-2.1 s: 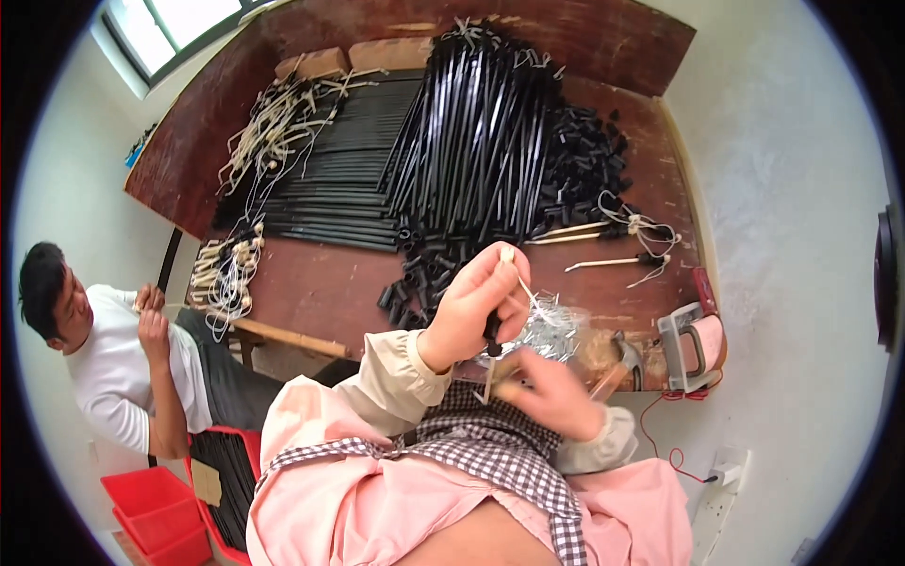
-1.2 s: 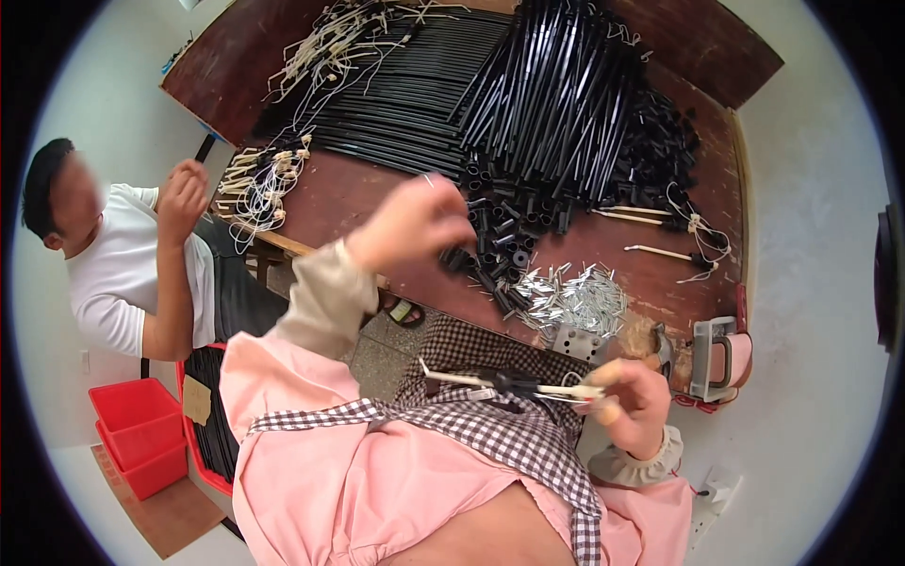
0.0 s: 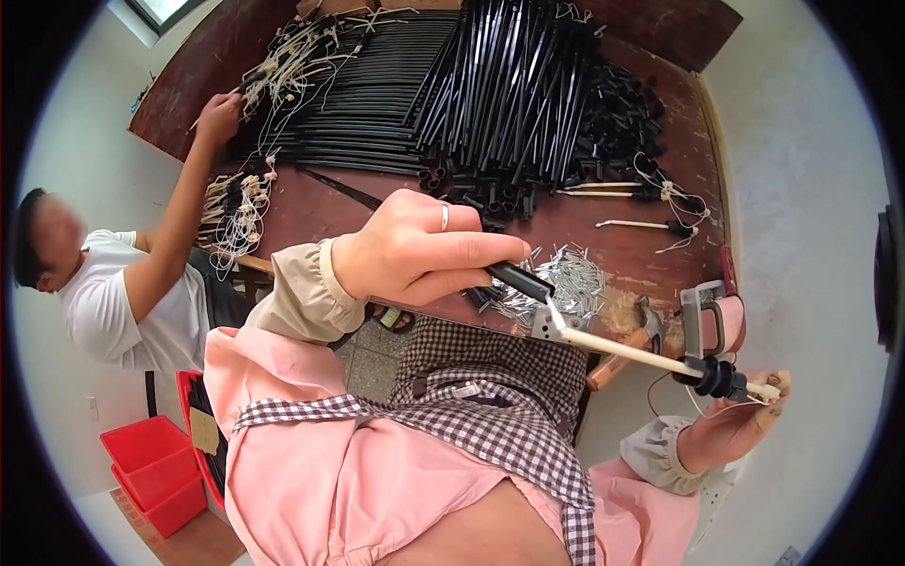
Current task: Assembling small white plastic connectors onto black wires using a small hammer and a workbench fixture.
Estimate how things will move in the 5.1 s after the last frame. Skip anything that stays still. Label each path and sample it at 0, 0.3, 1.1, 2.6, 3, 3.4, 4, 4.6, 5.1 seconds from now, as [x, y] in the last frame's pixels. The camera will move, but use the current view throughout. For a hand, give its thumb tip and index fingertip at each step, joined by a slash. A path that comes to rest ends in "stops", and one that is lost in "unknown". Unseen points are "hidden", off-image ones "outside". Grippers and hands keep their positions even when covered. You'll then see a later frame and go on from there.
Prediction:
cream plastic rod with black fitting and cord: [672, 366] [693, 395] [695, 368] [685, 355] [610, 335] [576, 336] [518, 372] [498, 329] [485, 302]
long black tube: [438, 241] [471, 289] [505, 343] [491, 348] [531, 347] [515, 338] [497, 376] [475, 337] [445, 326]
left hand: [481, 279]/[517, 247] [517, 334]/[563, 301] [494, 357]/[529, 325] [482, 360]/[514, 332] [519, 369]/[553, 334] [513, 361]/[546, 319] [516, 390]/[533, 366] [472, 376]/[485, 350] [445, 338]/[442, 328]
right hand: [773, 409]/[775, 371] [787, 427]/[792, 395] [800, 422]/[802, 384] [812, 394]/[802, 356] [674, 320]/[664, 304] [611, 339]/[611, 324] [545, 362]/[541, 348] [524, 318]/[521, 292] [515, 256]/[523, 232]

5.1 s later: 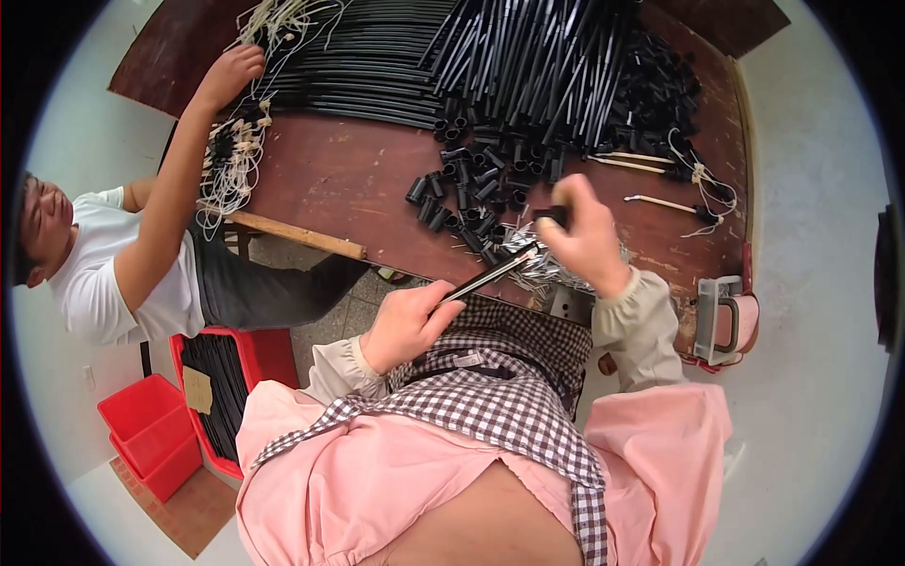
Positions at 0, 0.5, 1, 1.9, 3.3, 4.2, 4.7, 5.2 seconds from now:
cream plastic rod with black fitting and cord: [502, 270] [548, 310] hidden hidden hidden hidden hidden hidden
long black tube: [455, 294] [493, 311] [530, 358] [525, 303] [530, 305] [504, 371] [463, 340] [469, 342]
black plastic end cap: [550, 216] [614, 299] [592, 356] [579, 300] [582, 304] [548, 372] [522, 335] [573, 319]
wooden-handled claw hammer: [609, 362] [609, 362] [609, 362] [609, 362] [627, 350] [645, 340] stops
left hand: [455, 308]/[452, 296] [484, 319]/[477, 308] [522, 369]/[504, 358] [518, 311]/[503, 301] [514, 314]/[501, 304] [486, 385]/[514, 357] [474, 346]/[467, 336] [456, 345]/[453, 325]
right hand: [540, 224]/[551, 198] [628, 274]/[588, 286] [615, 273]/[575, 264] [617, 263]/[617, 259] [610, 368]/[620, 344] [475, 383]/[466, 376] [482, 344]/[480, 343] [521, 320]/[520, 321]

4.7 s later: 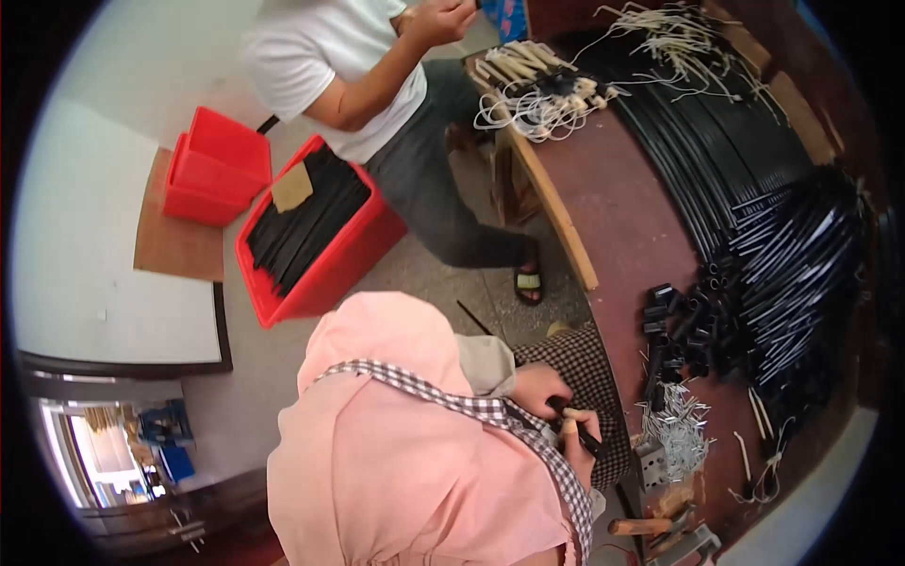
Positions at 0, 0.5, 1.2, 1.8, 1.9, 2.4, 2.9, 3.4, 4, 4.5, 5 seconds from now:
long black tube: [552, 403] [561, 413] [763, 384] [804, 288] hidden hidden hidden hidden hidden hidden hidden
black plastic end cap: [590, 443] [636, 471] hidden hidden hidden hidden hidden hidden hidden hidden hidden
cream plastic rod with black fitting and cord: [745, 464] [745, 464] [745, 464] [738, 481] [737, 483] [707, 481] [706, 479] [626, 478] [719, 517] [703, 562] [653, 512]
long black tube: hidden hidden hidden hidden hidden hidden hidden hidden [732, 308] [682, 475] [624, 473]
left hand: [551, 414]/[554, 402] [544, 401]/[557, 387] [665, 350]/[654, 364] [782, 316]/[795, 287] [784, 314]/[795, 285] [732, 396]/[730, 403] [670, 463]/[692, 454] [678, 276]/[689, 265] [717, 297]/[746, 304] [663, 494]/[702, 523] [611, 494]/[665, 490]
right hand: [564, 421]/[562, 418] [615, 440]/[611, 438] [749, 452]/[753, 450] [726, 470]/[737, 462] [734, 467]/[744, 461] [700, 474]/[718, 461] [717, 494]/[734, 477] [643, 527]/[659, 516] outside outside/[708, 564] [647, 511]/[662, 497]

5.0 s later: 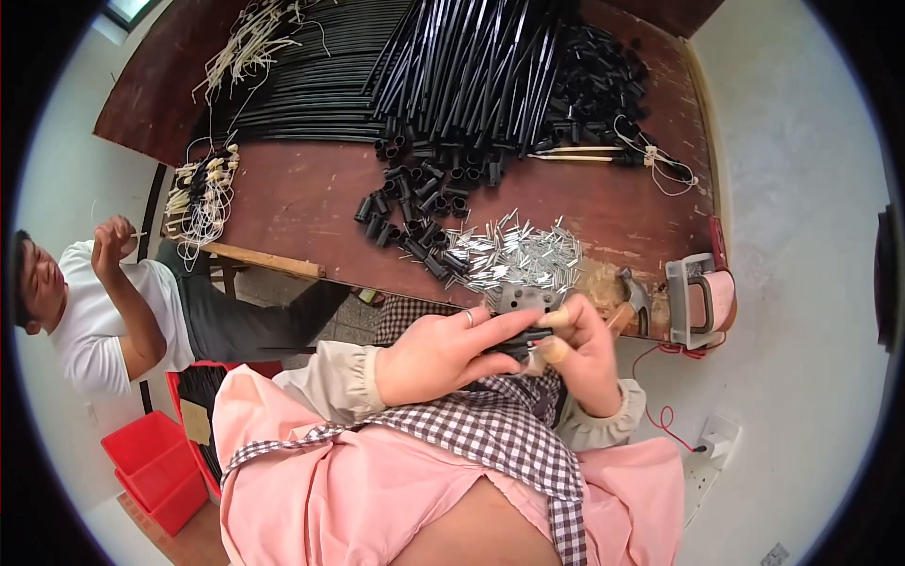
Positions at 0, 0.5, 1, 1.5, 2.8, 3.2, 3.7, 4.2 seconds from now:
wooden-handled claw hammer: [624, 314] [624, 314] [624, 314] [624, 314] [624, 314] [624, 314] [599, 352] [630, 328]
cream plastic rod with black fitting and cord: [530, 341] [493, 319] [465, 302] hidden hidden hidden hidden hidden
long black tube: [474, 344] [433, 332] [416, 330] [466, 355] [477, 307] [475, 308] [475, 305] [483, 344]
black plastic end cap: hidden hidden [519, 230] [571, 335] [518, 187] stops
black plastic end cap: hidden hidden hidden hidden [539, 297] [547, 295] [537, 301] [550, 340]
left hand: [498, 365]/[531, 310] [443, 345]/[437, 328] [418, 341]/[415, 328] [450, 363]/[440, 352] [473, 318]/[456, 313] [473, 317]/[453, 314] [469, 314]/[451, 309] [475, 337]/[481, 323]
right hand: [544, 340]/[542, 316] [483, 310]/[479, 295] [509, 236]/[517, 215] [530, 338]/[548, 329] [560, 301]/[561, 294] [549, 303]/[556, 264] [577, 376]/[592, 344] [620, 338]/[626, 330]

